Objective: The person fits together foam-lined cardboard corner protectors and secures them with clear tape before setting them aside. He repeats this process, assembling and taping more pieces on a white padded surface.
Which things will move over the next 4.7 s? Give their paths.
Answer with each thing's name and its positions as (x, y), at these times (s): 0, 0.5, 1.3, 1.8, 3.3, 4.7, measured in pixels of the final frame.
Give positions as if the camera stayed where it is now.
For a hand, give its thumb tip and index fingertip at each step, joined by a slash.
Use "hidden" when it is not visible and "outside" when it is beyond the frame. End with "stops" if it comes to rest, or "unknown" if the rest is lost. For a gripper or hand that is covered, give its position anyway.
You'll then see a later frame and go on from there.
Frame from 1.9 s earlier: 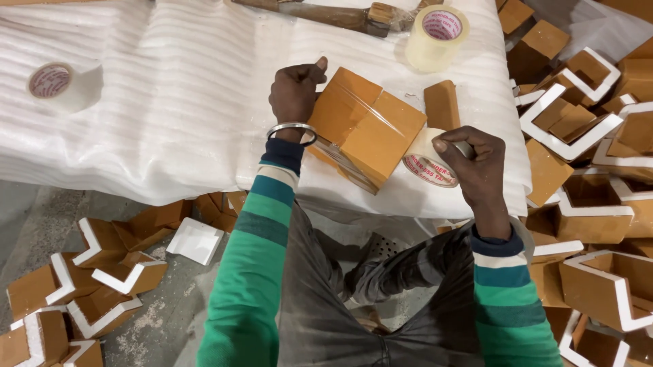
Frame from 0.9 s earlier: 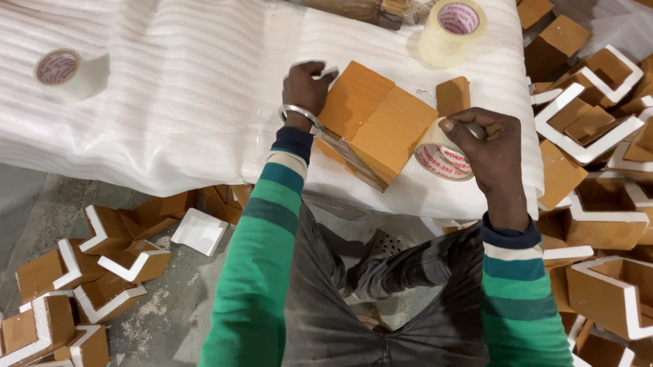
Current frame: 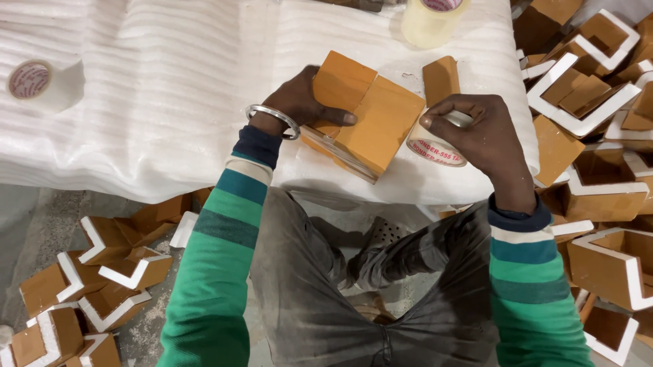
taped pair of cardboard corner protectors: (363, 115) (364, 118) (363, 121) (339, 111) (343, 108) (346, 132)
clear tape roll with red-printed core: (440, 141) (429, 153) (424, 150) (422, 155) (450, 168) (501, 157)
left hand: (354, 127)/(341, 89) (354, 123)/(325, 50) (394, 108)/(352, 53) (418, 98)/(415, 65) (433, 133)/(431, 126) (321, 101)/(315, 109)
right hand: (429, 114)/(429, 113) (420, 131)/(423, 130) (412, 130)/(415, 131) (419, 132)/(416, 129) (428, 170)/(440, 171) (409, 154)/(416, 114)

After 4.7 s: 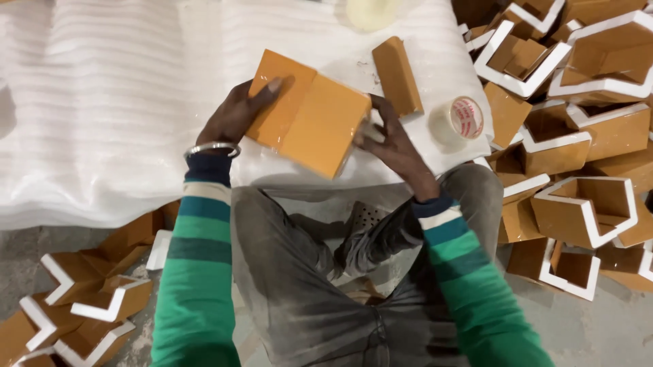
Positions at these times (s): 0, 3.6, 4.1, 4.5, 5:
foam-lined cardboard corner protector: (112, 298) (112, 298) (149, 305) (157, 301) (182, 191)
left hand: (279, 85)/(276, 96) (160, 278)/(140, 286) (169, 298)/(147, 287) (184, 313)/(164, 303) (198, 237)/(206, 210)

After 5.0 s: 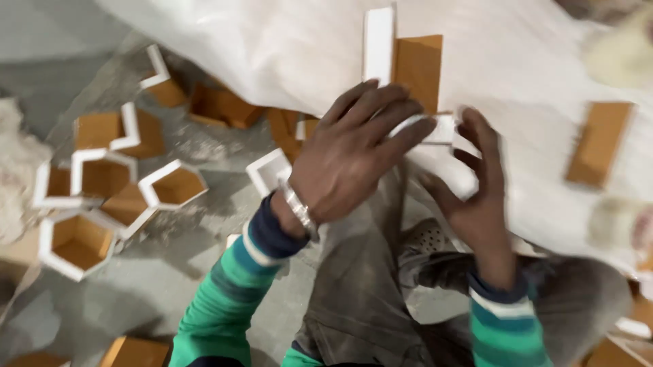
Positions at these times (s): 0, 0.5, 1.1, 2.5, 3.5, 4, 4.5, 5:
folded cardboard strip: (599, 144) (599, 144) (599, 144) (599, 144) (599, 144) (599, 144) (599, 144) (589, 152)
foam-lined cardboard corner protector: (408, 82) (479, 100) (465, 98) (473, 87) (472, 92) (474, 111) (488, 144) (481, 143)
foam-lined cardboard corner protector: hidden hidden (265, 238) (640, 144) (557, 113) (583, 121) (587, 111) (592, 119)
left hand: (380, 132)/(418, 113) (358, 143)/(360, 116) (255, 251)/(240, 247) (483, 129)/(479, 52) (494, 131)/(506, 63) (524, 125)/(520, 56) (555, 94)/(534, 70) (573, 121)/(574, 76)
right hand: (427, 178)/(467, 121) (482, 142)/(516, 117) (496, 198)/(519, 179) (578, 193)/(619, 171) (528, 146)/(554, 117) (552, 134)/(639, 106) (591, 103)/(592, 96) (588, 150)/(646, 124)

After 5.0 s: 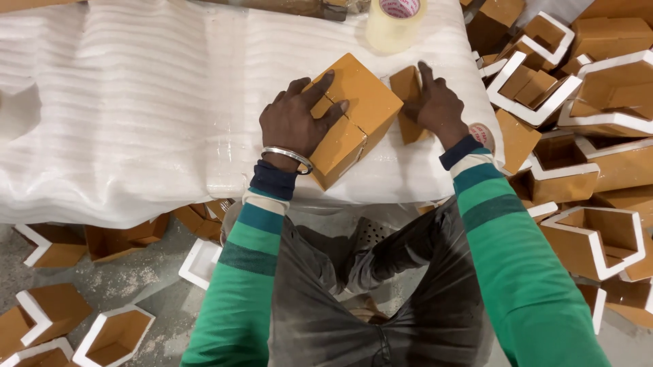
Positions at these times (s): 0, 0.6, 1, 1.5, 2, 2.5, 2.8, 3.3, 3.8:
folded cardboard strip: (409, 102) (365, 132) (360, 132) (361, 130) (356, 133) (372, 97) (373, 97) (413, 91) (431, 86)
foam-lined cardboard corner protector: (332, 143) (327, 143) (324, 141) (326, 142) (317, 136) (348, 133) (352, 135) stops
foam-lined cardboard corner protector: (361, 94) (355, 87) (355, 86) (359, 84) (355, 86) (338, 74) stops
left hand: (346, 105)/(328, 74) (347, 104)/(328, 76) (345, 103)/(328, 74) (346, 101)/(329, 74) (337, 78)/(307, 73) (326, 82)/(319, 102) (323, 83)/(321, 105) (326, 84)/(317, 104) (324, 82)/(323, 96)
right hand: (403, 103)/(423, 64) (368, 126)/(397, 108) (360, 120)/(396, 98) (364, 113)/(399, 99) (363, 119)/(393, 98) (371, 81)/(375, 43) (372, 78)/(377, 48) (423, 73)/(424, 58) (477, 110)/(487, 92)

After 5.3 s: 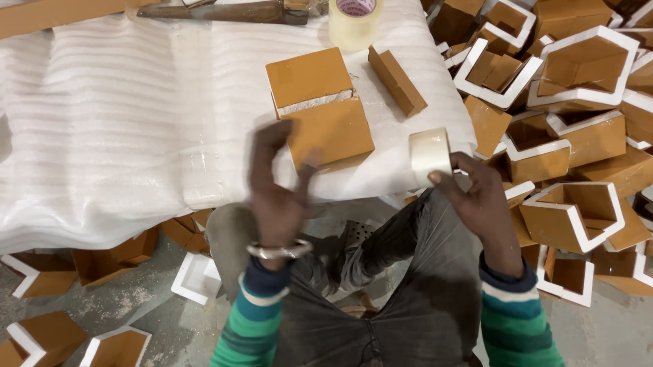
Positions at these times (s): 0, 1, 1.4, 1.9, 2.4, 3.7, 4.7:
clear tape roll with red-printed core: (431, 156) (370, 215) (361, 194) (342, 168) (342, 150) (350, 151) (349, 176)
foam-lined cardboard corner protector: (329, 135) (329, 135) (329, 135) (329, 135) (329, 135) (331, 122) (338, 125)
foam-lined cardboard corner protector: (309, 77) (309, 77) (309, 77) (312, 75) (312, 73) (321, 69) (324, 70)
left hand: (308, 144)/(272, 114) (385, 234)/(361, 184) (348, 143)/(348, 135) (314, 23)/(305, 39) (310, 26)/(305, 42) (317, 113)/(325, 40) (315, 126)/(323, 42)
right hand: (431, 172)/(435, 167) (388, 216)/(383, 216) (360, 211)/(403, 144) (336, 176)/(343, 153) (336, 138)/(335, 126) (337, 128)/(338, 127) (342, 162)/(347, 167)

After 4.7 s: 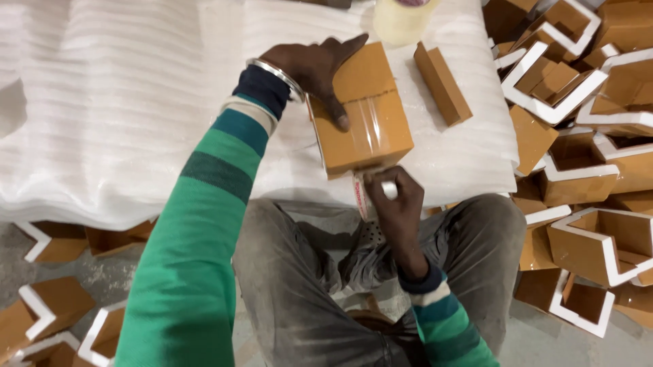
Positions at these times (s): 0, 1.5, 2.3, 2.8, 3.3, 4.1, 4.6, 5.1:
clear tape roll with red-printed core: (373, 194) (368, 203) (447, 149) (427, 173) (442, 173) (442, 173) (442, 173) (430, 175)
foam-lined cardboard corner protector: (365, 133) (342, 115) (345, 105) (342, 125) (346, 117) (346, 132) (353, 133) (348, 137)
foam-lined cardboard corner protector: (359, 73) (331, 63) (327, 46) (329, 61) (335, 50) (295, 105) (303, 103) (304, 103)
left hand: (343, 136)/(361, 39) (384, 167)/(383, 160) (378, 158)/(376, 158) (349, 20)/(332, 16) (359, 25)/(328, 37) (307, 118)/(274, 68) (323, 120)/(293, 66) (331, 134)/(277, 65)
right hand: (368, 178)/(373, 184) (369, 176)/(367, 180) (418, 156)/(425, 132) (401, 185)/(423, 140) (360, 155)/(349, 153) (334, 182)/(352, 137) (333, 187)/(350, 147) (392, 196)/(413, 150)

